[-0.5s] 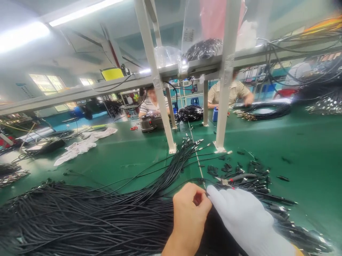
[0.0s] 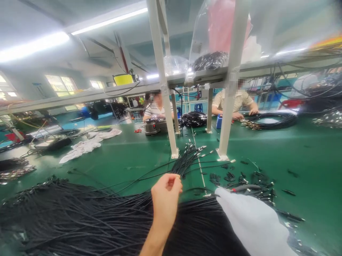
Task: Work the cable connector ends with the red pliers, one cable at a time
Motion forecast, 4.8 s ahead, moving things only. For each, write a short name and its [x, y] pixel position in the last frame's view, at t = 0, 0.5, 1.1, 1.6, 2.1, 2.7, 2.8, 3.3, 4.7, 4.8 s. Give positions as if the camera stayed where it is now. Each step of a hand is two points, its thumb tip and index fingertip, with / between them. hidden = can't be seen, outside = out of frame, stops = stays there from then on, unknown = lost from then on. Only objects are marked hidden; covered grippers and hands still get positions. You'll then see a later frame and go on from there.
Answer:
black cable with metal connectors: [198, 188] [213, 199] [212, 203] [213, 202] [214, 202] [212, 204] [213, 204] [214, 200] [213, 199] [213, 197]
left hand: [185, 181]/[187, 182] [211, 201]/[215, 202] [209, 207]/[211, 209] [217, 213]/[213, 205] [217, 214]/[214, 205] [211, 210]/[212, 210] [212, 211]/[213, 213] [212, 202]/[215, 205] [216, 196]/[212, 201] [216, 195]/[211, 201]
right hand: [224, 200]/[219, 193] [231, 198]/[219, 190] [230, 197]/[220, 189] [229, 200]/[218, 192] [225, 200]/[214, 197] [222, 202]/[218, 205] [221, 203]/[219, 208] [221, 198]/[216, 202] [216, 192]/[222, 210] [217, 192]/[223, 210]

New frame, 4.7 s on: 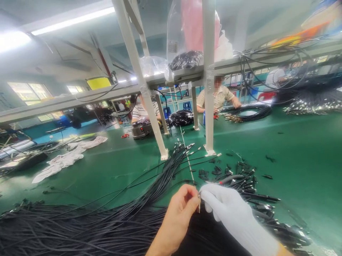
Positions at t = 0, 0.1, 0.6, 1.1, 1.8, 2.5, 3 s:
black cable with metal connectors: [199, 199] [199, 197] [197, 197] [206, 182] [199, 192] [190, 190] [202, 190]
left hand: [201, 195]/[197, 201] [201, 195]/[197, 201] [192, 197]/[195, 205] [199, 200]/[201, 200] [203, 194]/[202, 193] [170, 182]/[171, 189] [202, 193]/[206, 192]
right hand: [203, 191]/[209, 208] [203, 190]/[210, 208] [206, 196]/[214, 208] [218, 177]/[224, 192] [212, 193]/[209, 198] [211, 184]/[216, 201] [206, 190]/[200, 210]

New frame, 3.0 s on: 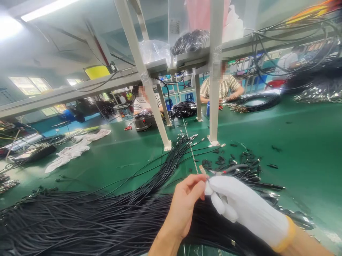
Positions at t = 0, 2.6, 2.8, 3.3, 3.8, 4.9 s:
black cable with metal connectors: [206, 178] [174, 208] [181, 204] [218, 249] outside outside
left hand: [206, 182]/[209, 181] [175, 172]/[173, 196] [176, 175]/[177, 194] [180, 178]/[177, 186] [181, 178]/[175, 185] [184, 175]/[178, 187]
right hand: [210, 178]/[203, 197] [178, 206]/[181, 224] [186, 216]/[190, 236] outside unknown

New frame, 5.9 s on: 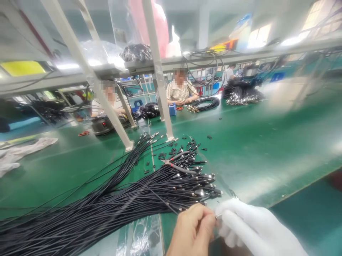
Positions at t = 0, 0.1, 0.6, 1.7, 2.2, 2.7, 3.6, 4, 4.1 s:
red-handled pliers: [173, 163] [173, 163] [173, 163] [173, 163] [171, 153] [168, 142] [155, 151] [159, 155] [159, 155]
black cable with metal connectors: [215, 217] [210, 212] [196, 183] [134, 164] [132, 165] [132, 166] [132, 169] [150, 172] [150, 173]
left hand: [209, 215]/[216, 232] [206, 209]/[214, 220] [196, 185]/[197, 195] [133, 159]/[136, 160] [132, 160]/[134, 163] [133, 161]/[134, 163] [132, 159]/[137, 166] [148, 164]/[153, 173] [148, 165]/[153, 173]

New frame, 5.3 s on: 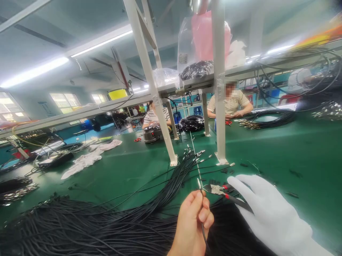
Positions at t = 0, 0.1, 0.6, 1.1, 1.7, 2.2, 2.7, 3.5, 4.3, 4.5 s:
red-handled pliers: [226, 192] [225, 192] [226, 194] [226, 194] [231, 190] [228, 195] [230, 194] [229, 198] [264, 171] [284, 165]
black cable with metal connectors: [201, 196] [203, 195] [204, 196] [203, 196] [202, 196] [203, 198] [206, 197] [204, 203] [180, 172] [174, 127]
left hand: [205, 191]/[204, 195] [206, 192]/[204, 198] [210, 192]/[204, 202] [208, 190]/[204, 200] [207, 191]/[204, 197] [205, 192]/[203, 197] [210, 191]/[204, 196] [213, 198]/[206, 204] [194, 169]/[190, 174] [180, 123]/[180, 123]
right hand: [242, 197]/[230, 180] [243, 197]/[230, 179] [243, 193]/[232, 180] [243, 191]/[232, 182] [243, 193]/[236, 182] [239, 198]/[236, 181] [240, 201]/[239, 178] [239, 198]/[236, 181] [254, 178]/[256, 174] [268, 171]/[263, 172]

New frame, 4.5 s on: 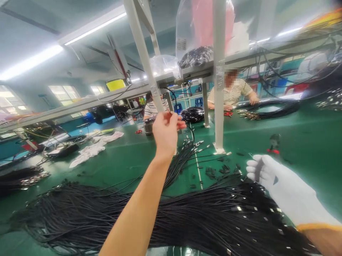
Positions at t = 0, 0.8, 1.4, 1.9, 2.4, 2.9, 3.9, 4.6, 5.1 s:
red-handled pliers: [273, 151] [273, 155] [272, 154] [278, 151] [261, 150] [241, 160] [218, 178] stops
black cable with metal connectors: hidden hidden [171, 183] [173, 160] [227, 159] [224, 171] [188, 174] [193, 173] [193, 173]
left hand: [176, 113]/[176, 113] [163, 193]/[166, 195] [169, 188]/[171, 188] [174, 160]/[173, 159] [213, 156]/[218, 159] [209, 173]/[219, 166] [195, 170]/[195, 174] [198, 172]/[198, 174] [198, 171]/[198, 172]
right hand: [258, 158]/[254, 158] [272, 156]/[259, 163] [264, 160]/[258, 159] [270, 156]/[263, 156] [256, 151]/[248, 160] [234, 170]/[237, 177] [224, 182]/[223, 168] [224, 181]/[223, 166] [225, 179]/[224, 164]

